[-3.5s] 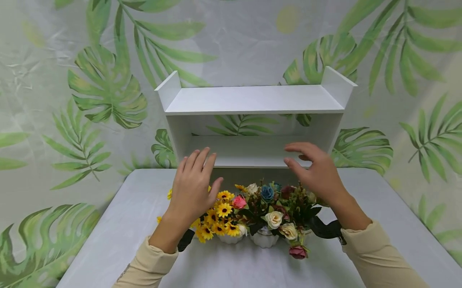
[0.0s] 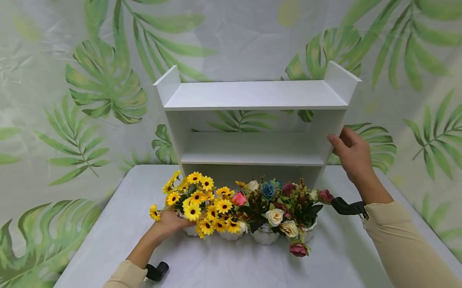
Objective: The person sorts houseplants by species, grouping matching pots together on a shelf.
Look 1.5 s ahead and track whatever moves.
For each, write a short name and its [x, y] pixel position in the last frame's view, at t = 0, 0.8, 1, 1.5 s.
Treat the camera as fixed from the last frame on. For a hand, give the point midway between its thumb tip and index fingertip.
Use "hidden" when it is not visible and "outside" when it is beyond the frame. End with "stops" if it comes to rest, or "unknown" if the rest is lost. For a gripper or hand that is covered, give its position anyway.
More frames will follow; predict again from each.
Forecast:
yellow sunflowers in white ribbed pot: [188, 205] [172, 132] [177, 105] hidden
left hand: [193, 211] [178, 144] [183, 116] unknown

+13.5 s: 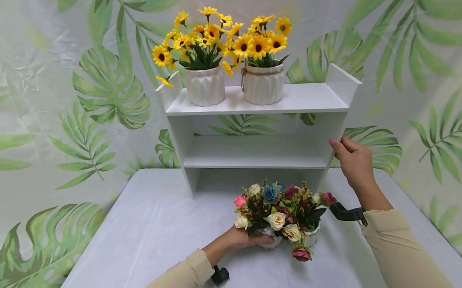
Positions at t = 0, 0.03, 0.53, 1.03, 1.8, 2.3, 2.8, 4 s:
pink, blue and cream roses in white pot: [266, 215] [265, 215] [265, 215] [248, 210] [212, 166] [211, 141] [211, 139] [211, 136]
left hand: [278, 223] [278, 222] [275, 220] [257, 216] [226, 173] [220, 142] [216, 133] [218, 171]

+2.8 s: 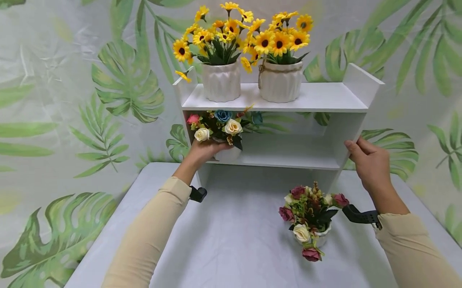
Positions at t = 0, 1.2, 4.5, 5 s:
burgundy and cream roses in white pot: [311, 218] [311, 218] hidden [282, 138]
left hand: [229, 130] [230, 168] unknown

